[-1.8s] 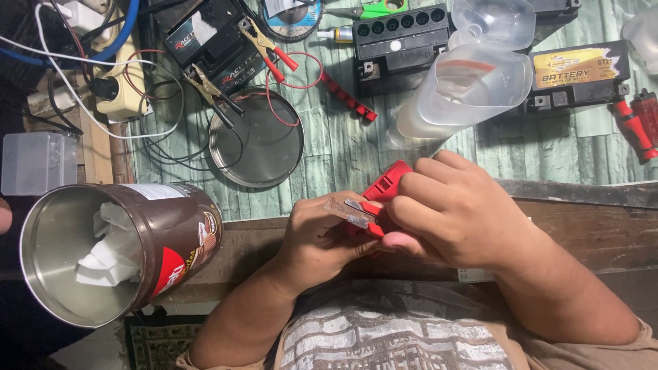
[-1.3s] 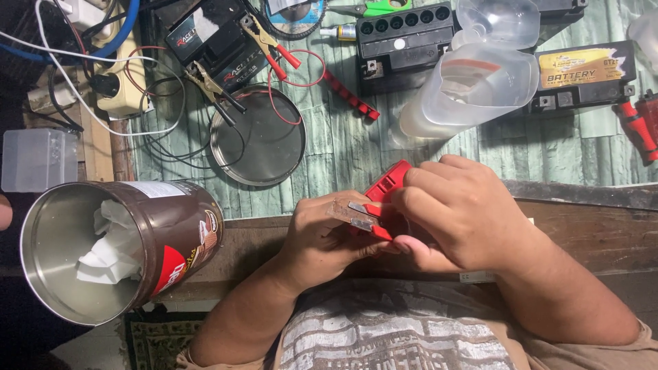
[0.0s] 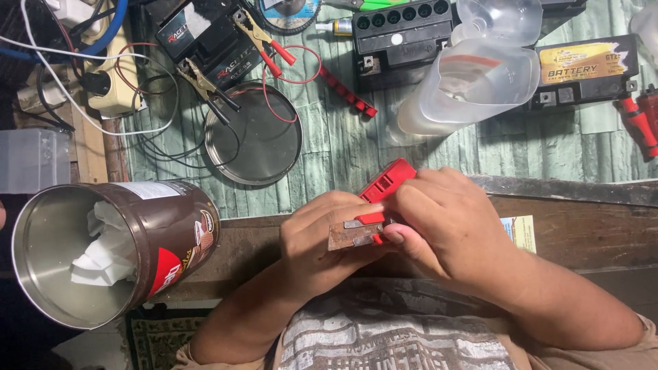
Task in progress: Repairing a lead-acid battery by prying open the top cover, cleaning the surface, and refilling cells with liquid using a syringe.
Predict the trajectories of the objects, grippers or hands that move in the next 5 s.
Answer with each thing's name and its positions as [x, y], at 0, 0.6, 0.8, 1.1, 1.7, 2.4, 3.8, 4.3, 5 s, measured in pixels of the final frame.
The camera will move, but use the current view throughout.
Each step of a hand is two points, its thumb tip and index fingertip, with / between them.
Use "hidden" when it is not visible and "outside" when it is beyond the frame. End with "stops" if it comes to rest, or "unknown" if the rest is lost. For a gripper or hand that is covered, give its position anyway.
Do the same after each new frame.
red-topped lead-acid battery: [386, 193] [391, 209] [388, 206] [376, 192] [376, 193] [377, 193] [381, 204] [388, 204] [388, 207]
red utility knife: [388, 224] [464, 191] [480, 214] [476, 233] [459, 230] [460, 229] [464, 241] [468, 233] [470, 247]
left hand: [391, 247]/[378, 212] [414, 270]/[368, 177] [386, 245]/[368, 180] [368, 231]/[364, 166] [367, 231]/[365, 165] [368, 232]/[364, 166] [371, 237]/[369, 174] [382, 232]/[364, 178] [382, 231]/[364, 179]
right hand: [391, 234]/[411, 223] [476, 210]/[450, 169] [471, 240]/[471, 188] [487, 250]/[459, 212] [466, 246]/[434, 224] [475, 241]/[435, 222] [481, 263]/[441, 229] [486, 261]/[448, 211] [498, 304]/[440, 230]

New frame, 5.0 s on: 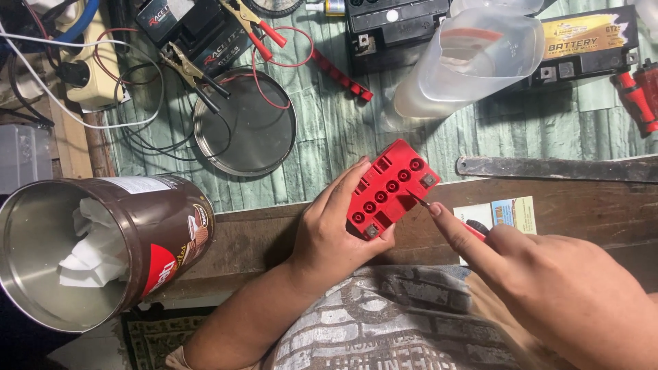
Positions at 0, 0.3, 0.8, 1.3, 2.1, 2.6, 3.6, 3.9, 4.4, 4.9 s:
red utility knife: [473, 230] [472, 228] [469, 222] [472, 228] [471, 232] [464, 232] [509, 238] [511, 246] [483, 230] [475, 238]
left hand: [384, 217]/[364, 163] [386, 218]/[364, 164] [389, 219]/[365, 164] [388, 218]/[365, 164] [387, 219]/[366, 165] [388, 218]/[367, 164] [372, 229]/[379, 172] [374, 233]/[382, 176] [378, 237]/[378, 174] [384, 236]/[376, 168]
right hand: [503, 287]/[443, 214] [521, 274]/[439, 212] [478, 239]/[439, 197] [480, 257]/[443, 198] [488, 272]/[445, 208] [476, 240]/[442, 205] [507, 263]/[493, 207] [509, 267]/[493, 218] [497, 245]/[456, 223] [490, 267]/[457, 210]

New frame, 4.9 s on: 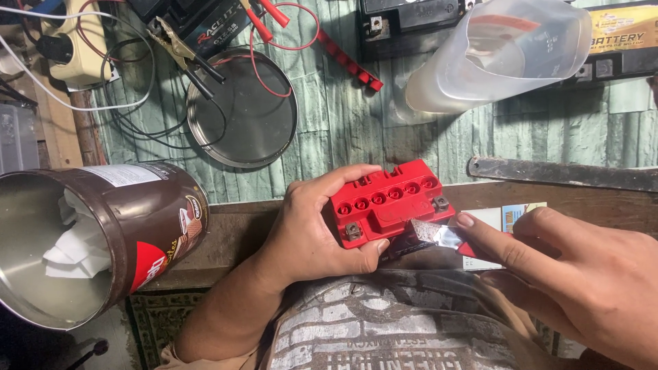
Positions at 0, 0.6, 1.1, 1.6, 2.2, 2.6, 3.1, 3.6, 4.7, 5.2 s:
red-topped lead-acid battery: [390, 203] [387, 202] [393, 202] [391, 201] [393, 201] [392, 201] [393, 200] [395, 201] [398, 205] [404, 221]
red utility knife: [483, 251] [477, 253] [468, 255] [464, 258] [464, 258] [466, 253] [463, 263] [466, 274] [470, 280] [480, 279]
left hand: [385, 245]/[380, 171] [382, 240]/[369, 166] [385, 232]/[372, 171] [386, 228]/[374, 167] [385, 226]/[375, 167] [382, 225]/[372, 167] [385, 224]/[375, 167] [391, 228]/[377, 168] [391, 228]/[378, 169] [401, 282]/[400, 162]
right hand: [496, 281]/[466, 220] [485, 266]/[462, 219] [464, 268]/[486, 249] [453, 267]/[474, 252] [450, 272]/[465, 256] [450, 255]/[468, 229] [441, 271]/[471, 272] [439, 262]/[457, 287] [435, 262]/[450, 285] [451, 264]/[476, 289]

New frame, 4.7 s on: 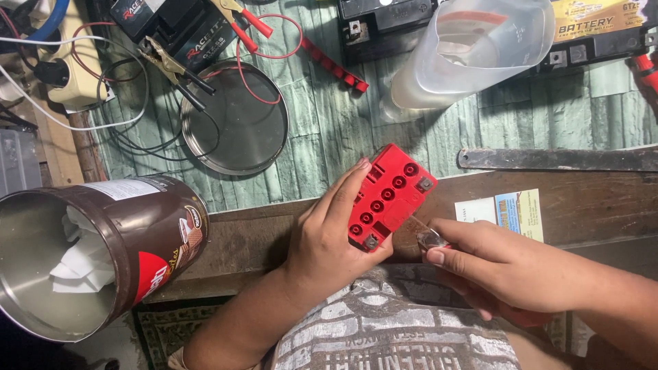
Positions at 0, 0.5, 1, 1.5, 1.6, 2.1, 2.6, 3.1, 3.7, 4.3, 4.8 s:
red-topped lead-acid battery: [387, 199] [393, 214] [393, 219] stops
left hand: [384, 223]/[364, 166] [395, 275]/[383, 158] [410, 274]/[378, 163] [421, 276]/[365, 167] [421, 273]/[362, 169] [417, 268]/[356, 168] stops
right hand: [428, 254]/[444, 275] [444, 255]/[470, 277] [447, 242]/[453, 268] [445, 239]/[463, 271] [442, 239]/[461, 269] [436, 236]/[450, 261] [436, 242]/[455, 260] [447, 236]/[467, 260] [436, 233]/[456, 262] stops

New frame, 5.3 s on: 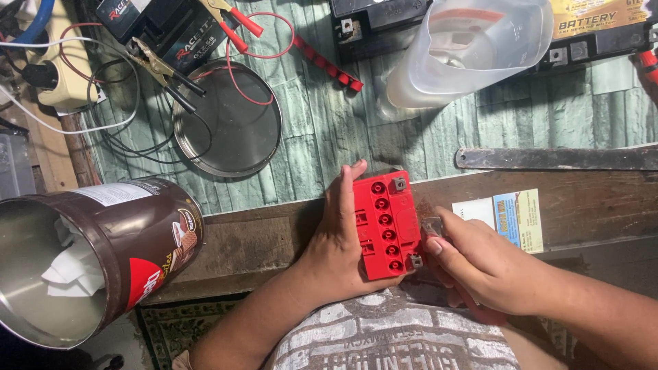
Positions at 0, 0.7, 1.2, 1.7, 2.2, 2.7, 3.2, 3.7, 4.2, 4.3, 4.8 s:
red-topped lead-acid battery: [387, 225] [379, 222] [380, 223] [362, 203] [351, 206] [366, 207] [360, 205] stops
red utility knife: [458, 267] [470, 220] [469, 222] [440, 174] [418, 171] [430, 176] [424, 179] [420, 179] [418, 182] stops
left hand: [413, 275]/[346, 173] [389, 277]/[347, 161] [392, 279]/[348, 161] [365, 270]/[337, 171] [341, 251]/[329, 174] [349, 252]/[350, 171] [339, 241]/[351, 174] [372, 226]/[353, 178] [365, 218]/[370, 218] [366, 220]/[370, 220] [367, 225]/[371, 219]
right hand: [428, 241]/[446, 258] [455, 232]/[469, 216] [460, 232]/[470, 215] [414, 207]/[396, 137] [397, 214]/[377, 157] [412, 235]/[382, 158] [400, 226]/[382, 159] [398, 226]/[383, 154] [400, 227]/[391, 157] [401, 228]/[391, 157] [399, 229]/[390, 162]

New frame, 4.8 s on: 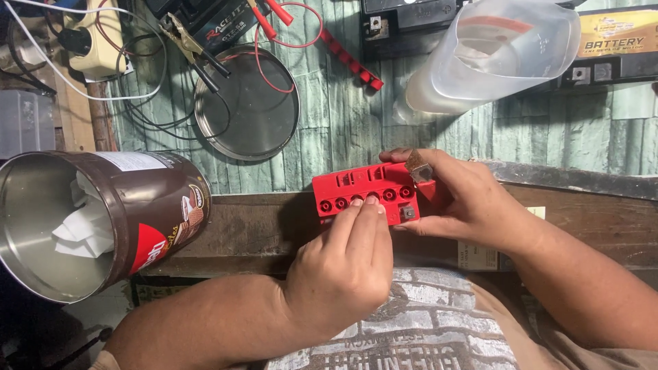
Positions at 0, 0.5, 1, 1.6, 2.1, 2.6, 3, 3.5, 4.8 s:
red utility knife: [427, 188] [427, 191] [427, 191] [426, 191] [428, 193] [424, 192] [440, 183] [445, 181] [449, 197]
left hand: [373, 219]/[378, 214] [378, 223]/[379, 215] [377, 223]/[379, 217] [373, 221]/[377, 220] [377, 220]/[379, 212] [369, 242]/[341, 156] [358, 231]/[340, 156] [354, 224]/[340, 156] [356, 229]/[338, 169]
right hand: [403, 229]/[402, 163] [402, 231]/[400, 164] [402, 233]/[397, 160] [404, 233]/[396, 160] [403, 233]/[398, 162] [400, 229]/[394, 159] [407, 224]/[399, 156] [416, 226]/[404, 158] [425, 231]/[421, 148]

